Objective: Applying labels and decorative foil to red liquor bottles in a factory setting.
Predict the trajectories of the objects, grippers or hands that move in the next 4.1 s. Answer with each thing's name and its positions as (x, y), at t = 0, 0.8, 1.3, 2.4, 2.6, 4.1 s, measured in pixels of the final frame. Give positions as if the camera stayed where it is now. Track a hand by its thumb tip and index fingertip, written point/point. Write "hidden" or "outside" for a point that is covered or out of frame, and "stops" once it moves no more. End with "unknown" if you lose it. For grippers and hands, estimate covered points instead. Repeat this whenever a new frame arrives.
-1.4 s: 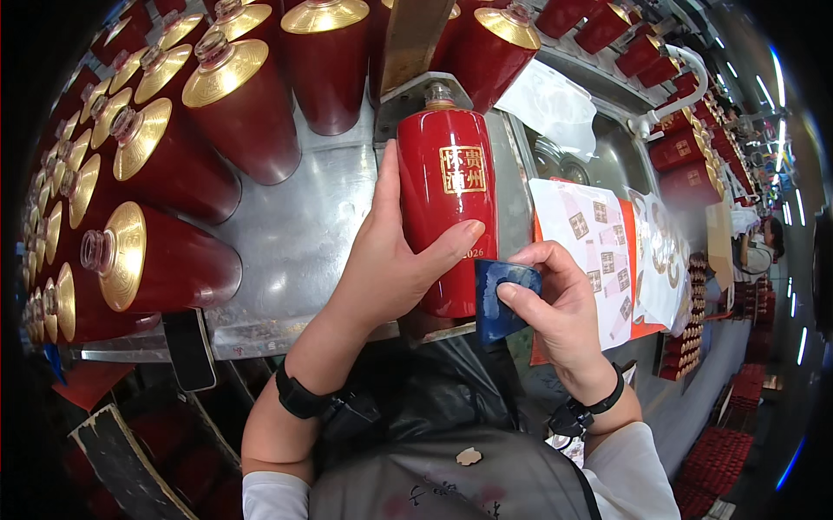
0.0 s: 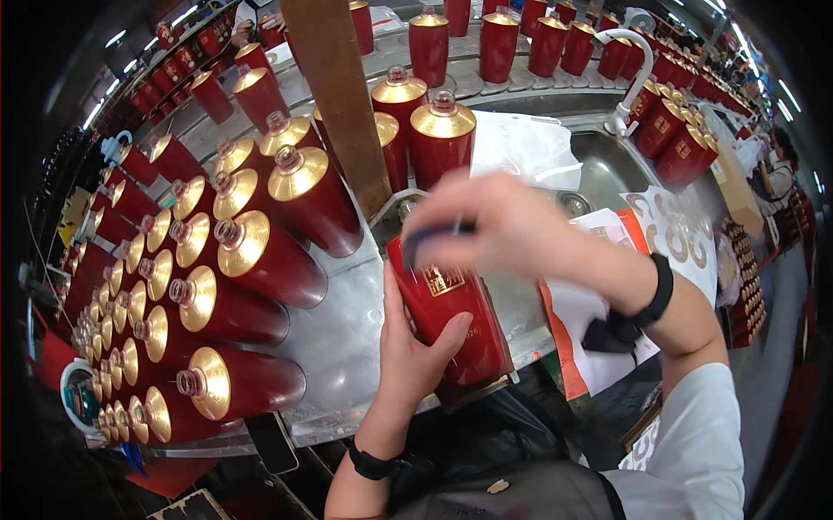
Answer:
red liquor bottle with gold label: (446, 302) (433, 286) (441, 319) (462, 335) (455, 379) hidden
blue squeegee card: (432, 242) (413, 286) (401, 312) (460, 290) hidden (454, 227)
left hand: (469, 317)/(397, 257) (356, 289)/(377, 257) (346, 251)/(390, 247) (416, 240)/(433, 245) (391, 296)/(413, 289) unknown
right hand: (441, 243)/(432, 219) (471, 392)/(461, 387) (407, 263)/(395, 242) (480, 305)/(464, 285) (491, 392)/(472, 403) (471, 225)/(450, 203)

